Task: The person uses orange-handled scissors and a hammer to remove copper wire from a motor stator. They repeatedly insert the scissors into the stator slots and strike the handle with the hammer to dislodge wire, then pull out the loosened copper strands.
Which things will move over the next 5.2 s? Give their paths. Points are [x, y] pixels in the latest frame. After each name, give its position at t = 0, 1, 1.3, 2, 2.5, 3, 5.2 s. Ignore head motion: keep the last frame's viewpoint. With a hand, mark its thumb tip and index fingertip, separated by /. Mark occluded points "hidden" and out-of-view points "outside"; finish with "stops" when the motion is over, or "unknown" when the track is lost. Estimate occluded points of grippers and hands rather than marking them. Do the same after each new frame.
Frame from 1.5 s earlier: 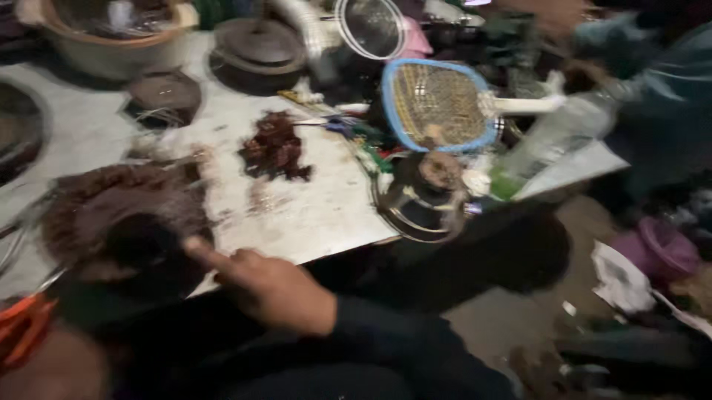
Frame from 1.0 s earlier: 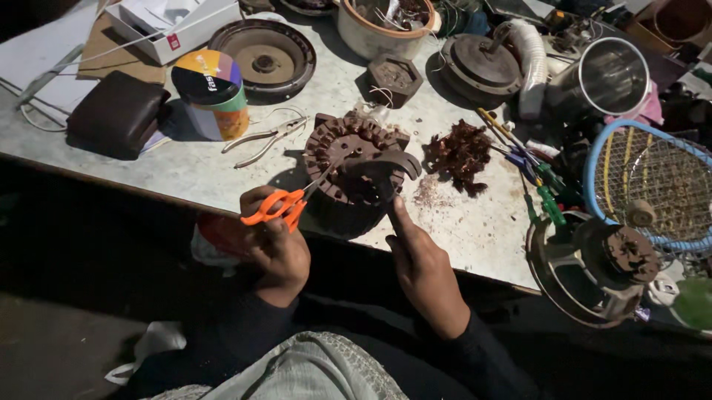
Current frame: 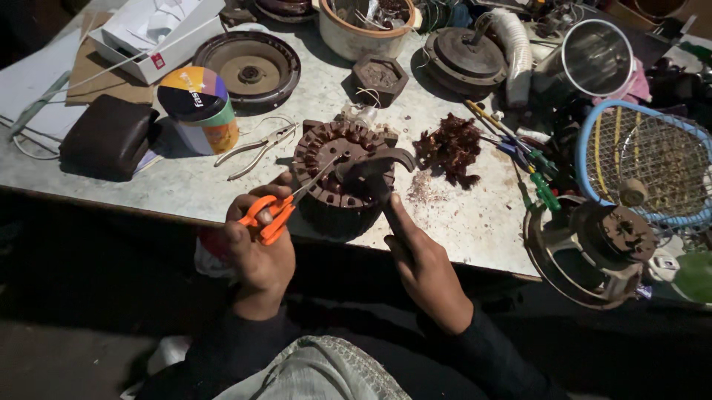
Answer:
orange-handled scissors: [286, 203] [290, 206] [285, 206] [293, 207] [295, 208] [264, 223] hidden
claw hammer with black handle: [385, 192] [467, 150] [411, 166] [390, 191] [399, 188] [402, 190] [451, 177]
left hand: [234, 228]/[268, 216] [238, 214]/[269, 221] [235, 212]/[268, 221] [235, 211]/[264, 194] [250, 221]/[275, 200] [237, 196]/[259, 183] unknown
right hand: [392, 247]/[395, 196] [438, 223]/[461, 168] [430, 232]/[436, 181] [412, 233]/[409, 193] [411, 236]/[407, 181] [410, 245]/[416, 190] [443, 211]/[449, 186]

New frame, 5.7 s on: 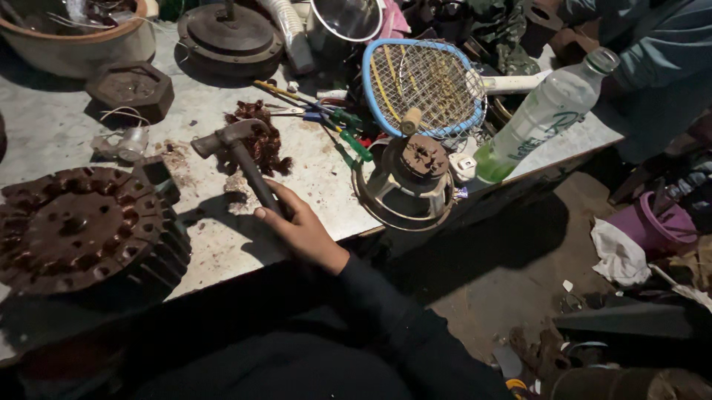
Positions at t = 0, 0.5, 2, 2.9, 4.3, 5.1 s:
orange-handled scissors: hidden outside [66, 353] [69, 352] [65, 365] [77, 338]

